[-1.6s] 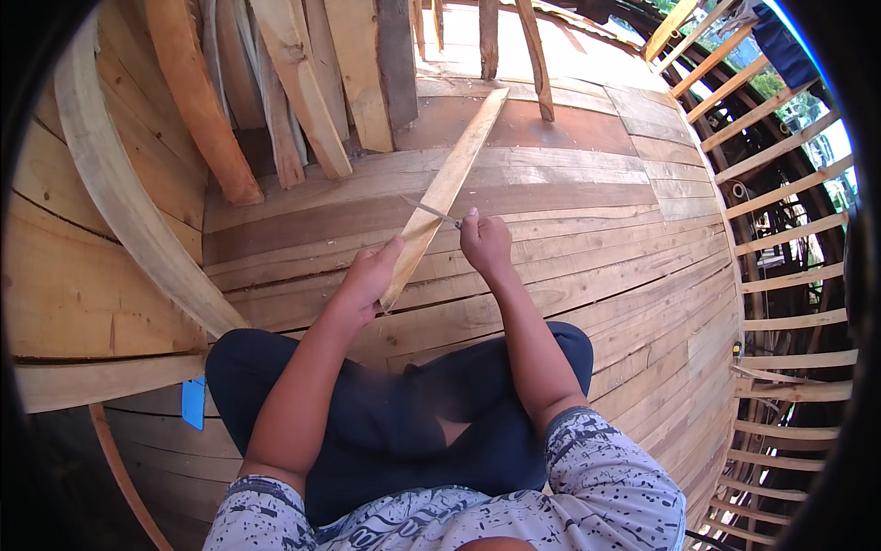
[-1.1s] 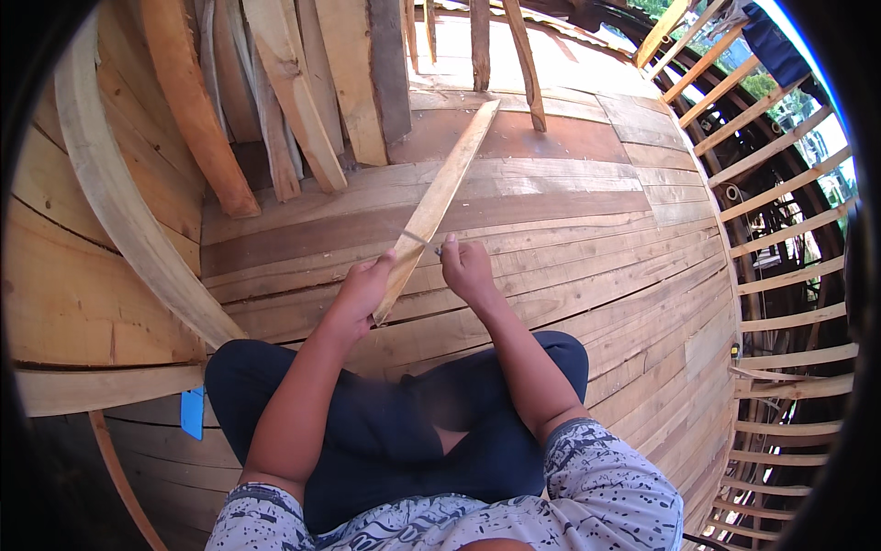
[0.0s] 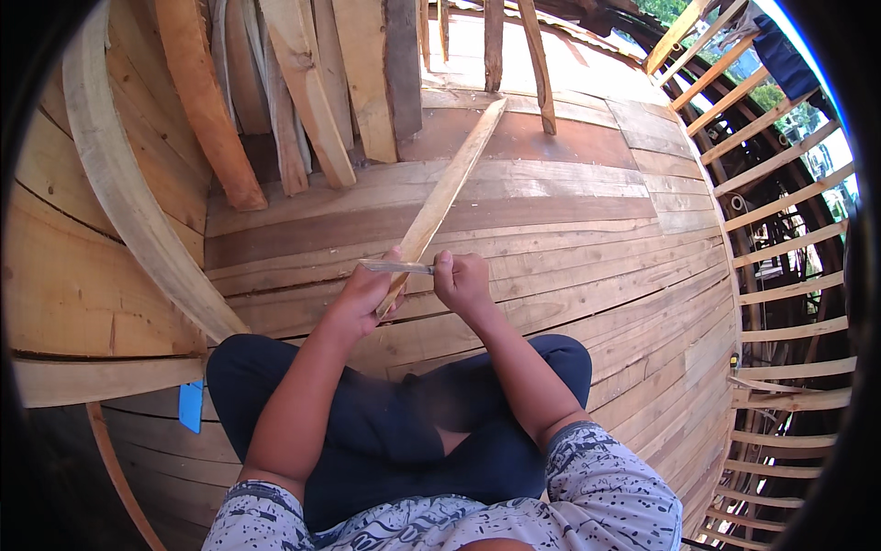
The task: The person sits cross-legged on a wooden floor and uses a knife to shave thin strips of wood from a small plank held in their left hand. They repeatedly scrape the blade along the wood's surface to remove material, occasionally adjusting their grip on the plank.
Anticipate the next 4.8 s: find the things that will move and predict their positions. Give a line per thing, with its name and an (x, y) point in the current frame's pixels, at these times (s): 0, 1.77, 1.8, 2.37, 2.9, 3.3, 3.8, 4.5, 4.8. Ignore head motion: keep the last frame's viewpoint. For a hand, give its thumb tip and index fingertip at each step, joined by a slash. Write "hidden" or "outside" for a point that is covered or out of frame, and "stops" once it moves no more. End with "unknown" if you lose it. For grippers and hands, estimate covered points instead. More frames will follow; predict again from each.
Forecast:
light wooden plank: (443, 197) (441, 200) (443, 200) (439, 198) (450, 200) (437, 202) (428, 221) (430, 208) (431, 206)
knife with dark handle: (417, 269) (405, 267) (407, 267) (439, 223) (454, 223) (446, 225) (413, 269) (427, 261) (430, 258)
left hand: (398, 245)/(398, 271) (396, 244)/(399, 268) (395, 244)/(398, 268) (399, 246)/(403, 272) (407, 247)/(417, 267) (400, 255)/(410, 275) (386, 278)/(398, 288) (394, 264)/(401, 285) (393, 261)/(399, 281)
right hand: (443, 247)/(445, 273) (442, 246)/(443, 273) (438, 251)/(441, 278) (458, 230)/(452, 257) (476, 219)/(472, 247) (461, 230)/(459, 256) (440, 244)/(445, 269) (449, 242)/(454, 265) (451, 237)/(455, 260)

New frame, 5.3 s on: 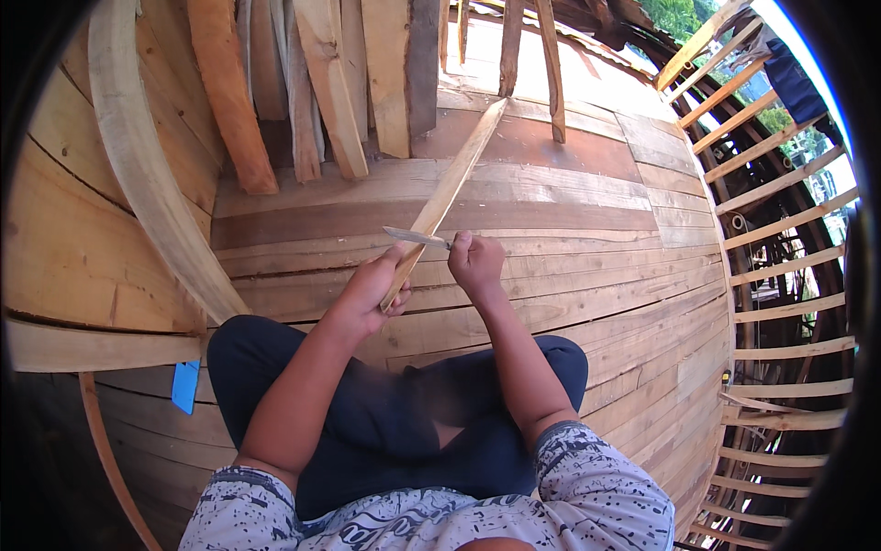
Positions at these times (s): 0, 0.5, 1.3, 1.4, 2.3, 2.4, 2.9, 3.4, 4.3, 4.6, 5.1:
light wooden plank: (443, 196) (441, 195) (442, 199) (443, 204) (444, 199) (447, 199) (445, 198) (447, 201) (444, 206) (438, 211) (460, 221)
knife with dark handle: (432, 241) (409, 265) (454, 219) (467, 210) (418, 257) (440, 233) (431, 242) (457, 222) (440, 242) (426, 258) (460, 235)
left hand: (398, 247)/(405, 265) (394, 243)/(401, 262) (399, 249)/(403, 272) (403, 247)/(406, 270) (398, 243)/(402, 267) (401, 245)/(405, 270) (400, 246)/(406, 269) (403, 248)/(410, 270) (403, 251)/(413, 268) (391, 259)/(403, 279) (408, 259)/(408, 287)
right hand: (457, 233)/(453, 255) (437, 253)/(439, 278) (477, 221)/(470, 246) (489, 218)/(480, 244) (449, 238)/(448, 264) (462, 227)/(456, 254) (455, 237)/(454, 264) (478, 218)/(472, 242) (469, 222)/(466, 249) (448, 244)/(450, 267) (478, 228)/(476, 254)

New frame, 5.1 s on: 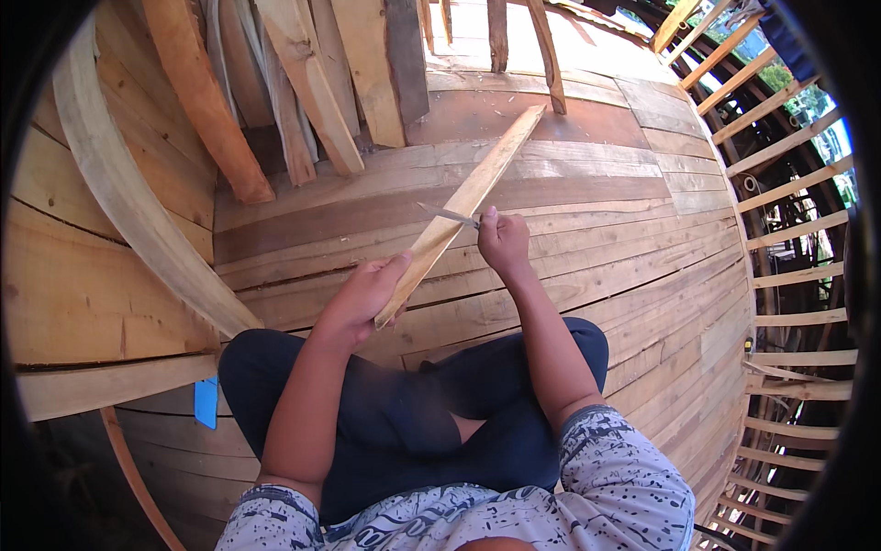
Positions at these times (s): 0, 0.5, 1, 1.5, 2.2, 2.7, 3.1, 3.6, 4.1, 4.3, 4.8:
knife with dark handle: (464, 220) (485, 195) (454, 220) (476, 187) (449, 197) (486, 191) (445, 218) (480, 182) stops
left hand: (409, 253)/(413, 281) (407, 241)/(412, 267) (412, 238)/(422, 253) (403, 241)/(417, 255) (405, 239)/(413, 260) (373, 221)/(425, 218) (405, 241)/(407, 266) (406, 240)/(410, 264) (410, 242)/(415, 265) (411, 242)/(417, 265) (404, 243)/(411, 265)
right hand: (482, 211)/(483, 238) (502, 198)/(495, 223) (477, 208)/(478, 230) (493, 198)/(488, 224) (458, 204)/(452, 235) (456, 218)/(451, 225) (451, 227)/(458, 232) (495, 197)/(491, 223) (483, 198)/(487, 228) (488, 198)/(491, 228) (491, 192)/(493, 219)

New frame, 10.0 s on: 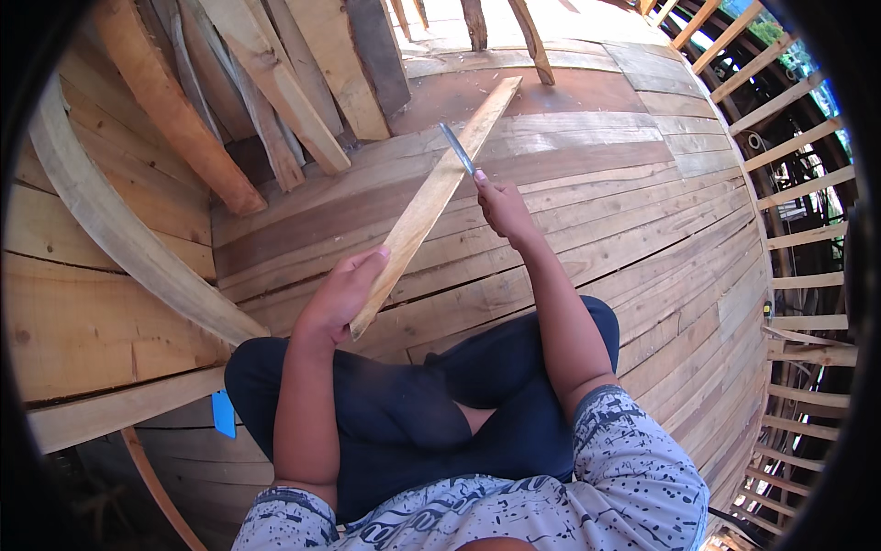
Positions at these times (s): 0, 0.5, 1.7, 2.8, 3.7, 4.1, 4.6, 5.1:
light wooden plank: (432, 200) (431, 201) (431, 199) (442, 178) (443, 191) (439, 189) (443, 174) (443, 173)
knife with dark handle: (467, 163) (454, 170) (529, 134) (415, 230) (421, 222) (425, 233) (433, 209) (439, 204)
left hand: (386, 248)/(394, 267) (387, 250)/(397, 264) (385, 245)/(393, 265) (394, 234)/(404, 253) (393, 240)/(409, 258) (386, 238)/(398, 259) (394, 230)/(405, 250) (397, 225)/(407, 246)
right hand: (476, 170)/(484, 207) (460, 182)/(486, 219) (522, 160)/(524, 154) (446, 218)/(452, 248) (465, 198)/(471, 224) (450, 220)/(457, 247) (462, 194)/(466, 220) (464, 193)/(467, 218)

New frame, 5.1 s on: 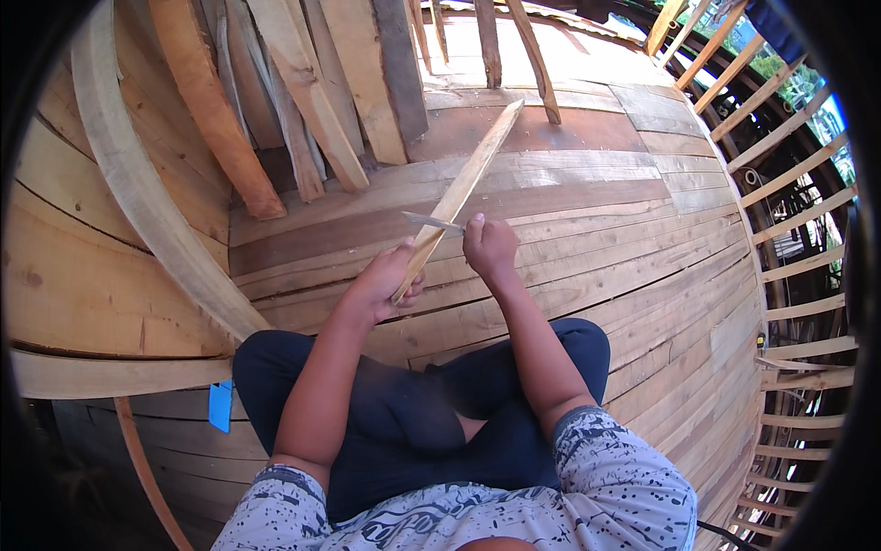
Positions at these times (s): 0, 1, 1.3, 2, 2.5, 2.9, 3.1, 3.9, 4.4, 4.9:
light wooden plank: (456, 196) (448, 203) (444, 202) (448, 200) (447, 195) (449, 197) (445, 202) stops
knife with dark handle: (449, 226) (472, 204) (412, 254) (419, 252) (453, 228) (443, 225) (436, 233) (427, 244) (436, 234) (413, 259)
left hand: (411, 239)/(418, 259) (400, 249)/(409, 269) (398, 247)/(408, 265) (406, 246)/(413, 266) (402, 245)/(412, 261) (407, 246)/(424, 268) (410, 253)/(427, 279) (405, 249)/(422, 279) (397, 245)/(411, 277) (393, 248)/(392, 276)
right hand: (472, 217)/(473, 240) (485, 210)/(486, 235) (451, 233)/(455, 258) (458, 232)/(463, 257) (469, 222)/(470, 248) (467, 223)/(467, 250) (461, 227)/(464, 254) (459, 228)/(460, 254) (457, 226)/(459, 251) (447, 240)/(454, 263)

